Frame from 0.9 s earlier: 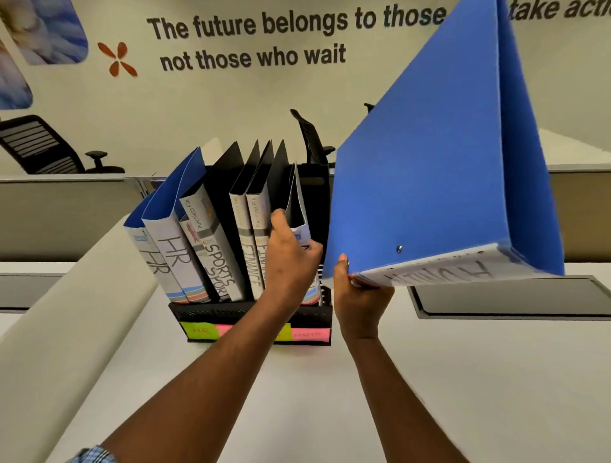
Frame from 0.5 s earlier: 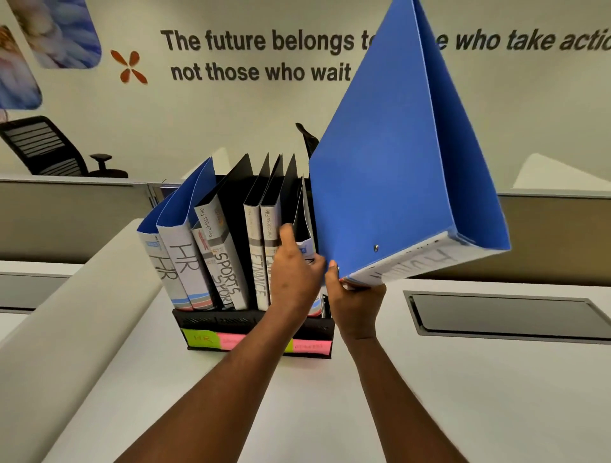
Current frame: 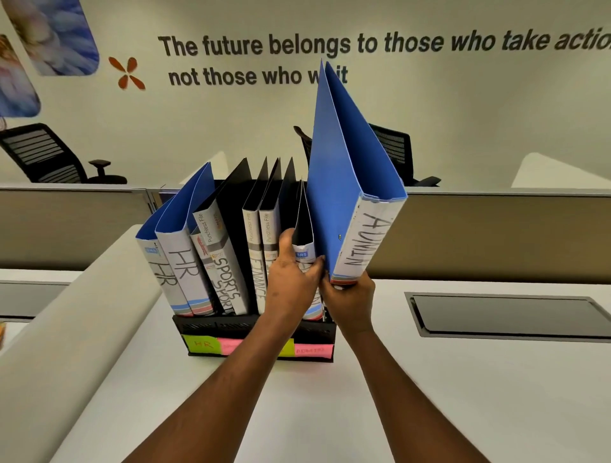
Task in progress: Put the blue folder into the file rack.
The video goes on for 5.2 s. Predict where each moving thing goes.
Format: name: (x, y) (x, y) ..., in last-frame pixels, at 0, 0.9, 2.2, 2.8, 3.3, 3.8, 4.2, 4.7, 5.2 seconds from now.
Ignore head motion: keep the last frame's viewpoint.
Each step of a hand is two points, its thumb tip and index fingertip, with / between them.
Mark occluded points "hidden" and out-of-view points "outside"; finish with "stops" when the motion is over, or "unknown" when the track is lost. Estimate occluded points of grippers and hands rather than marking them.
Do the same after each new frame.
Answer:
blue ADMIN ring binder: (351, 186) (333, 219) (332, 217) (329, 219) (326, 216) (331, 221) (331, 220) (332, 223) (333, 224)
left hand: (321, 255)/(294, 226) (398, 218)/(323, 159) (331, 274)/(306, 230) (323, 272)/(301, 233) (329, 256)/(290, 181) (331, 243)/(317, 153) (330, 243)/(319, 153) (332, 246)/(323, 158) (355, 188)/(340, 147)
right hand: (319, 271)/(340, 249) (312, 308)/(329, 274) (321, 315)/(331, 300) (331, 316)/(323, 303) (334, 312)/(331, 307) (334, 316)/(332, 308) (336, 315)/(330, 305) (312, 315)/(323, 277) (305, 285)/(322, 267)

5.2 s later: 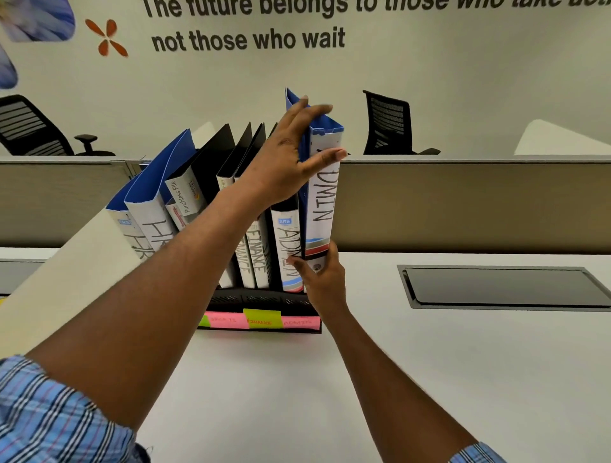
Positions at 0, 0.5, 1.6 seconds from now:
blue ADMIN ring binder: (319, 193) (318, 212) (315, 232)
left hand: (340, 152)/(325, 107) (339, 185)/(336, 150) (330, 202)/(331, 179)
right hand: (290, 258)/(309, 239) (298, 276)/(308, 261) (301, 291)/(324, 268)

